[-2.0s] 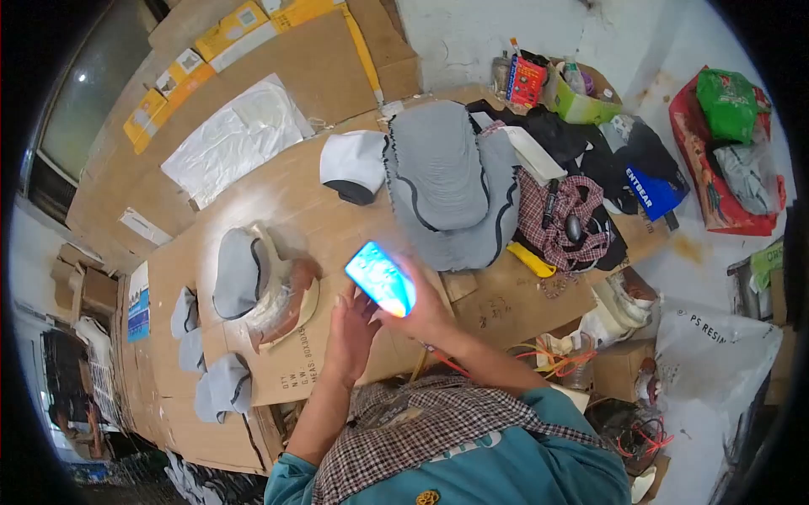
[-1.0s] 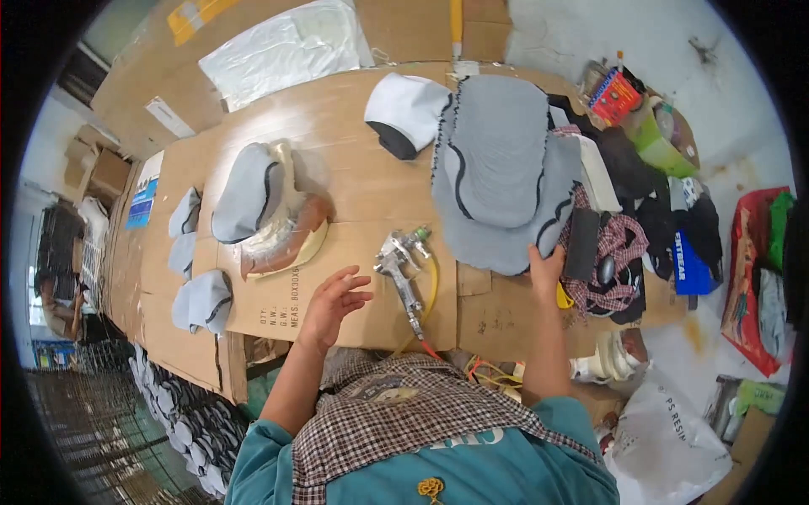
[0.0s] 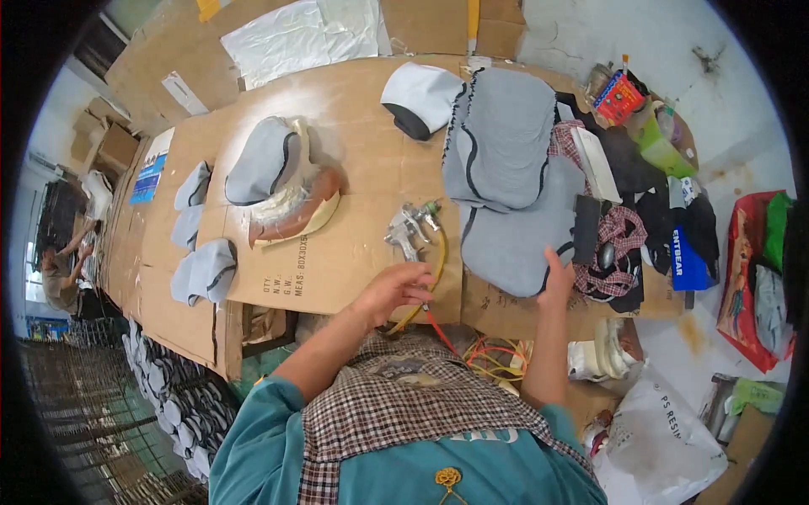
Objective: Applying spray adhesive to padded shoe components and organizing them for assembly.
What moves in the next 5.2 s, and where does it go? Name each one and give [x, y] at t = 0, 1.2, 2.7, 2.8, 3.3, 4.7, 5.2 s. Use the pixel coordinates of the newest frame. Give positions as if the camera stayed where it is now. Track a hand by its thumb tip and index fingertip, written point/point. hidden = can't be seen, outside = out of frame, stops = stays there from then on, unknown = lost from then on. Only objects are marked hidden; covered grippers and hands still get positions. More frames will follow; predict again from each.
metal spray gun: [411, 235] [411, 235] [411, 235] [411, 235] [411, 235] [417, 230] [265, 257]
stack of grey fabric pieces: [518, 237] [386, 246] [247, 147] [278, 179] [265, 176] [267, 168] [267, 168]
left hand: [419, 268]/[429, 269] [309, 222]/[347, 214] [195, 179]/[205, 165] [225, 198]/[237, 186] [215, 206]/[228, 202] [243, 191]/[245, 206] [218, 248]/[223, 250]
right hand: [550, 254]/[557, 244] [462, 213]/[425, 202] [292, 131]/[291, 123] [313, 166]/[319, 154] [309, 146]/[317, 143] [416, 261]/[420, 232] [267, 282]/[281, 229]

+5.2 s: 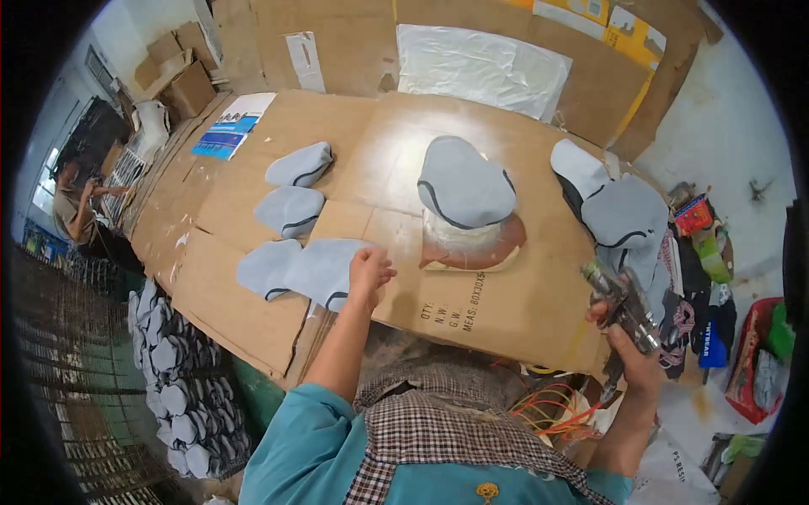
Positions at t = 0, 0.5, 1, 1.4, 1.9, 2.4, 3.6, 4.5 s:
metal spray gun: [624, 307] [675, 301] [671, 271] [566, 264] [546, 275] [546, 275] [546, 275] [541, 268]
grey fabric piece with black trim: [466, 182] [466, 182] [466, 182] [470, 184] [463, 188] [462, 191] [175, 337] [246, 325]
left hand: [383, 251]/[382, 255] [381, 260]/[381, 262] [439, 231]/[437, 231] [447, 220]/[444, 228] [452, 220]/[454, 230] [460, 229]/[459, 234] [166, 346]/[168, 344] [261, 367]/[269, 365]
right hand: [611, 326]/[618, 286] [670, 338]/[670, 282] [669, 295]/[667, 258] [558, 266]/[564, 242] [480, 145]/[471, 144] [473, 154]/[467, 160] [507, 197]/[510, 179] [539, 292]/[550, 268]

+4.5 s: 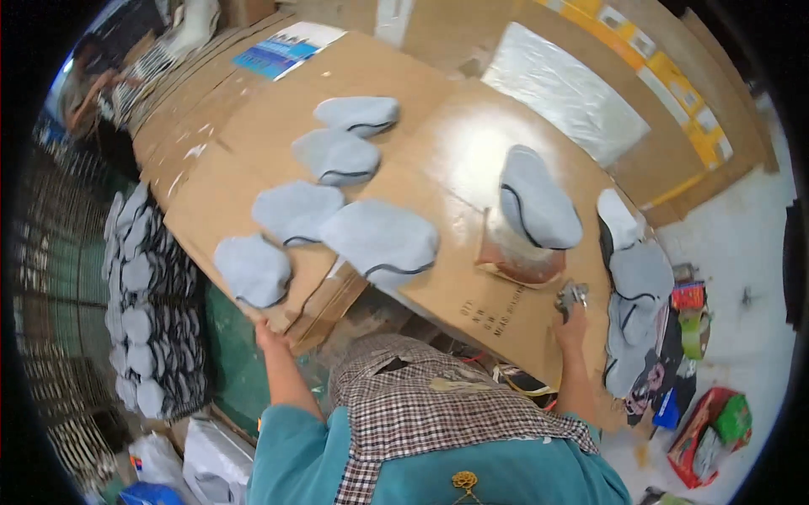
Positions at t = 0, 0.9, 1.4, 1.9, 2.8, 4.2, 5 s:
metal spray gun: [571, 299] [617, 387] [598, 444] [595, 441] [667, 412] [688, 371] [698, 373]
left hand: [262, 315]/[268, 314] [488, 223]/[479, 192] [414, 236]/[414, 226] [396, 242]/[397, 232] [412, 219]/[410, 217] [423, 201]/[423, 199] [399, 205]/[400, 203]
right hand: [560, 318]/[577, 301] [600, 403]/[618, 383] [576, 456]/[604, 426] [574, 457]/[609, 423] [658, 425]/[671, 400] [675, 393]/[688, 357] [683, 401]/[702, 358]

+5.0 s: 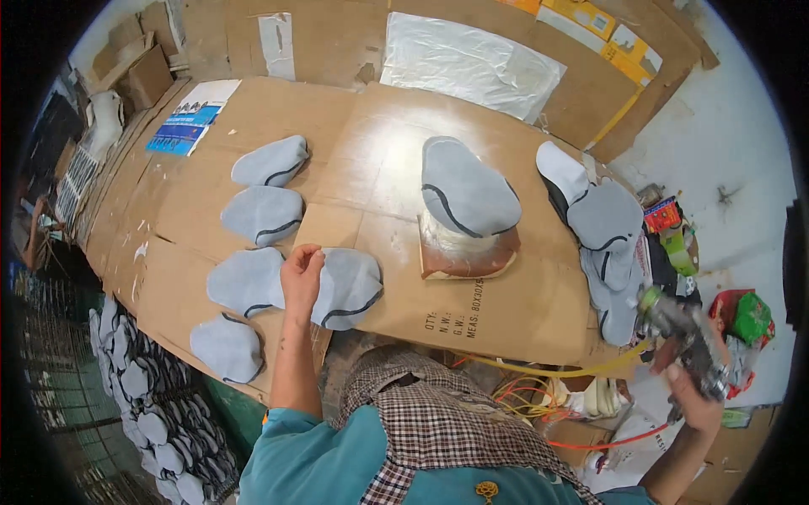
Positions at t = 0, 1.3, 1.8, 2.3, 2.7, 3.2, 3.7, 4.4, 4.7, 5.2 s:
metal spray gun: [683, 338] [692, 317] [690, 287] [561, 251] [540, 272] stops
grey fabric piece with black trim: [341, 287] [341, 287] [341, 287] [341, 287] [341, 287] [341, 287] [333, 275] [316, 252] [322, 253] [297, 265]
grey fabric piece with black trim: [469, 187] [469, 187] [472, 189] [498, 189] [457, 230] [223, 374] [181, 458] outside outside outside
left hand: [319, 254]/[319, 250] [409, 241]/[407, 239] [448, 224]/[442, 231] [457, 204]/[460, 210] [367, 234]/[372, 233] [166, 380]/[166, 380] [174, 480]/[180, 488] outside outside outside
right hand: [672, 372]/[686, 312] [696, 338]/[692, 301] [693, 302]/[689, 271] [559, 256]/[564, 235] [488, 202]/[479, 188] [443, 188]/[438, 171] [388, 257]/[388, 262] [369, 236]/[372, 242] [360, 213]/[382, 184] [359, 245]/[350, 232]

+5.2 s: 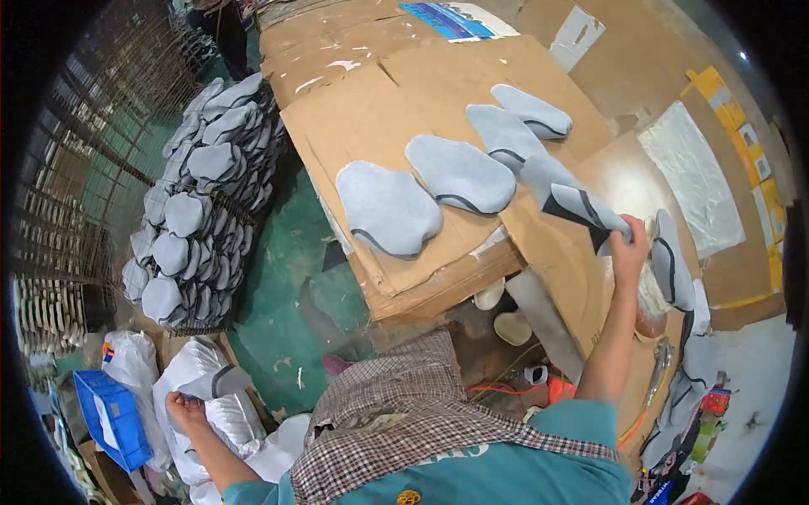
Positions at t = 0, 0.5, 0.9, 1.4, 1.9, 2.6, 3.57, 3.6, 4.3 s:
grey fabric piece with black trim: [575, 202] [464, 237] [250, 252] [135, 247] [119, 247] [138, 253] [136, 246] stops
grey fabric piece with black trim: [212, 384] [202, 362] [178, 385] [112, 339] [119, 283] [122, 286] stops
left hand: [175, 390]/[178, 396] [175, 376]/[179, 373] [155, 388]/[159, 384] [96, 344]/[99, 345] [132, 305]/[136, 304] [140, 267]/[136, 266] [132, 268]/[136, 272] [142, 263]/[144, 267] [382, 259]/[395, 243]
right hand: [618, 234]/[621, 219] [550, 244]/[551, 221] [293, 233]/[285, 211] [142, 220]/[142, 212] [132, 247]/[122, 242] [130, 244]/[127, 239] [269, 196]/[273, 192] [292, 195]/[297, 190] [497, 215]/[499, 219]

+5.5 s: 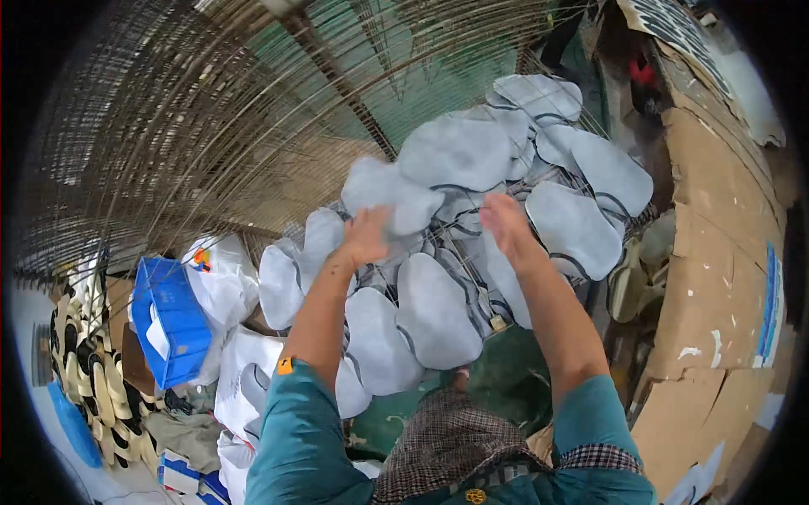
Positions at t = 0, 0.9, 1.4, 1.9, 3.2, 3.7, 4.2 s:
grey fabric piece with black trim: [708, 466] [708, 466] [708, 466] [709, 465] [579, 86] [502, 79] [502, 79]
grey fabric piece with black trim: [679, 488] [679, 488] [679, 488] [678, 482] [549, 131] [490, 123] [490, 123]
grey fabric piece with black trim: [455, 154] hidden hidden hidden [433, 172] stops
grey fabric piece with black trim: [389, 196] hidden hidden hidden [374, 210] stops
left hand: [378, 241]/[383, 207] [641, 403]/[638, 399] [644, 461]/[645, 459] [644, 451]/[642, 447] [387, 421]/[385, 415] [431, 408]/[429, 404] [402, 451]/[415, 453]
right hand: [493, 194]/[498, 193] [671, 501]/[672, 504] [683, 503]/[678, 503] [707, 468]/[704, 466] [599, 85]/[598, 100] [551, 137]/[549, 141] [528, 22]/outside

